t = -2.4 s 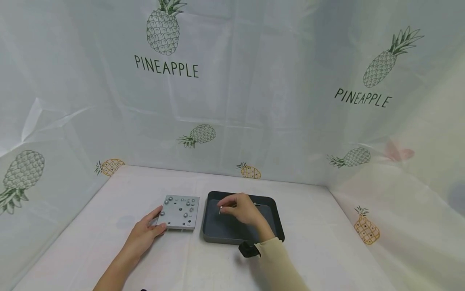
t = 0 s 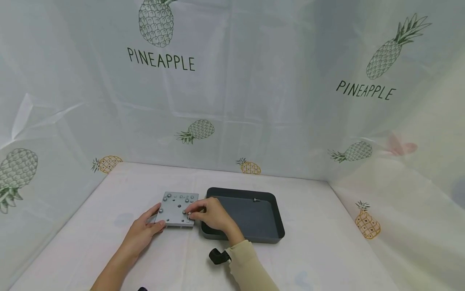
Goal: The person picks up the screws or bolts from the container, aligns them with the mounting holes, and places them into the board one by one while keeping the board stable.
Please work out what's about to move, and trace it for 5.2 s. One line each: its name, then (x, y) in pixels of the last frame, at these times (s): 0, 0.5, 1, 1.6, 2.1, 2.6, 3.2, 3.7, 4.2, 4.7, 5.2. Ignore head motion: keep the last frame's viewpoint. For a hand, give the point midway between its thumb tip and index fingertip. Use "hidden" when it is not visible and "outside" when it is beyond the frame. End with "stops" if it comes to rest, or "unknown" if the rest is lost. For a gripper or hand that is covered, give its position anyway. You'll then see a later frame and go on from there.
small silver screw: (256, 200) (256, 200) (256, 200) (256, 200) (256, 200) hidden hidden (245, 201) (218, 200) (190, 201) (183, 202)
right hand: (186, 218) (186, 219) (188, 218) (233, 205) (255, 205) (259, 207) (262, 206) (247, 205) (218, 204) (191, 204) (183, 205)

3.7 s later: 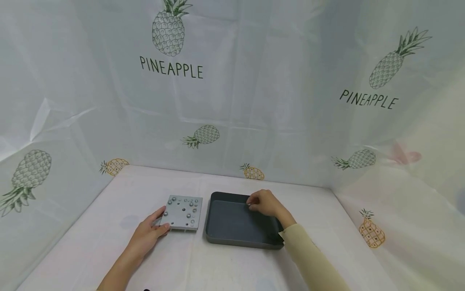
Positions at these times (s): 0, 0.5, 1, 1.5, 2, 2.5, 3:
small silver screw: (249, 205) (223, 204) (196, 204) (189, 205) (184, 206) stops
right hand: (250, 209) (223, 208) (196, 207) (188, 208) (183, 208) stops

